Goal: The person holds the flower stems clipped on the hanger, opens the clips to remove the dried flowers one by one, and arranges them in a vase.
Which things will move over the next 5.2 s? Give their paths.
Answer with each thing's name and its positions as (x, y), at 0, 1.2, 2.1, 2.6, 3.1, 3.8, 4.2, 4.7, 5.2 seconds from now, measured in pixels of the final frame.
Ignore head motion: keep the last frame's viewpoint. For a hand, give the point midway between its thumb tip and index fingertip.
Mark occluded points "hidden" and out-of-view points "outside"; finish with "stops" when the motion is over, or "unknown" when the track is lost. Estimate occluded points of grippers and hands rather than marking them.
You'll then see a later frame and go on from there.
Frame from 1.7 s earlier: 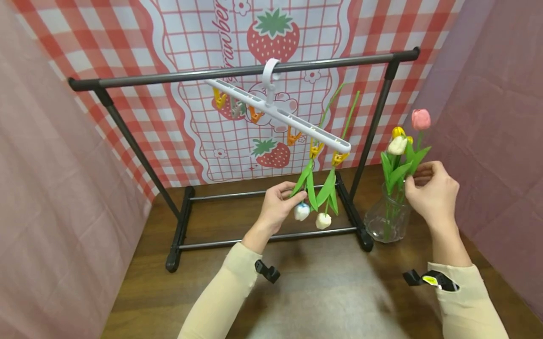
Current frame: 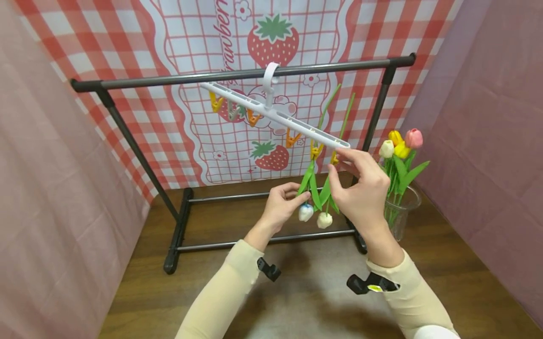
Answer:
white tulip with blue base: (312, 167) (314, 171) (269, 215) (254, 233) (278, 221) (280, 218) (284, 217) (305, 194) (339, 154)
left hand: (314, 193) (319, 195) (258, 231) (235, 244) (253, 227) (259, 222) (260, 221) (263, 208) (286, 195)
right hand: (339, 157) (320, 146) (322, 149) (316, 153) (282, 212) (287, 219) (292, 217) (313, 197) (346, 157)

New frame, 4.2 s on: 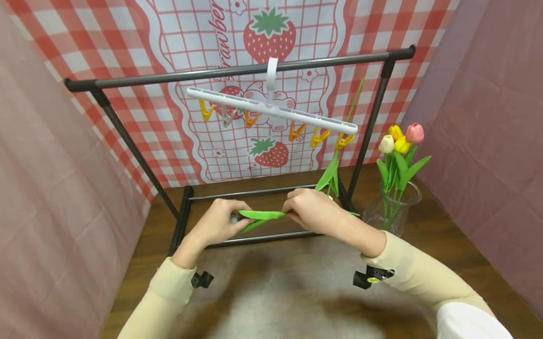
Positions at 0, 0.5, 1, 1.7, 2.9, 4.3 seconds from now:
white tulip with blue base: (283, 215) (304, 191) (336, 151) (389, 117) (422, 138) (400, 177)
cream tulip: (336, 156) (336, 156) (336, 156) (336, 156) (346, 163) (343, 162)
left hand: (259, 218) (261, 206) (285, 193) (335, 173) (341, 184) (340, 187)
right hand: (291, 214) (311, 194) (344, 153) (394, 122) (426, 141) (428, 159)

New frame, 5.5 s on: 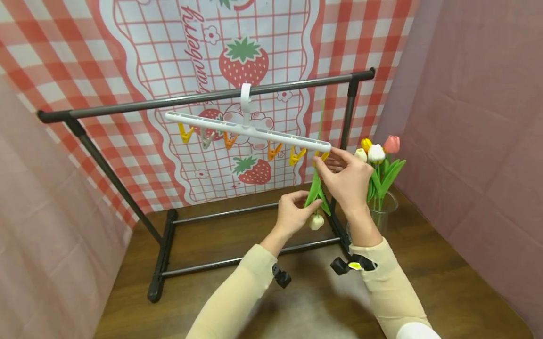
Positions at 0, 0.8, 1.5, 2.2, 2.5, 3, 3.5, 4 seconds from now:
cream tulip: (316, 177) (314, 181) (284, 203) (268, 219) (268, 214) (270, 216) (271, 216) (285, 207)
white clip hanger: (247, 131) (248, 132) (245, 130) (276, 128) stops
left hand: (325, 198) (318, 203) (282, 221) (251, 225) (251, 221) (256, 220) (256, 221) (259, 213)
right hand: (327, 153) (323, 156) (321, 156) (319, 172) (292, 194) (276, 217) (278, 215) (291, 207)

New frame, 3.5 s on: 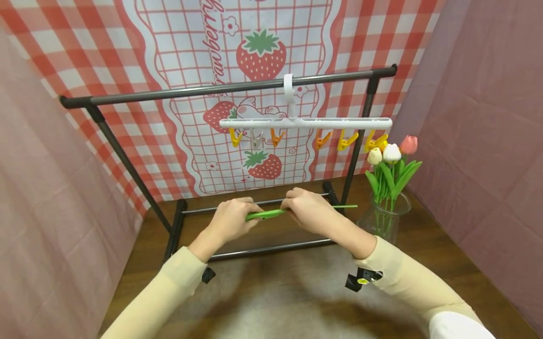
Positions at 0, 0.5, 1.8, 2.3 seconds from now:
cream tulip: (283, 212) (297, 204) (429, 127) (407, 153)
left hand: (267, 216) (270, 209) (356, 210) (374, 213)
right hand: (289, 211) (303, 204) (433, 129) (411, 155)

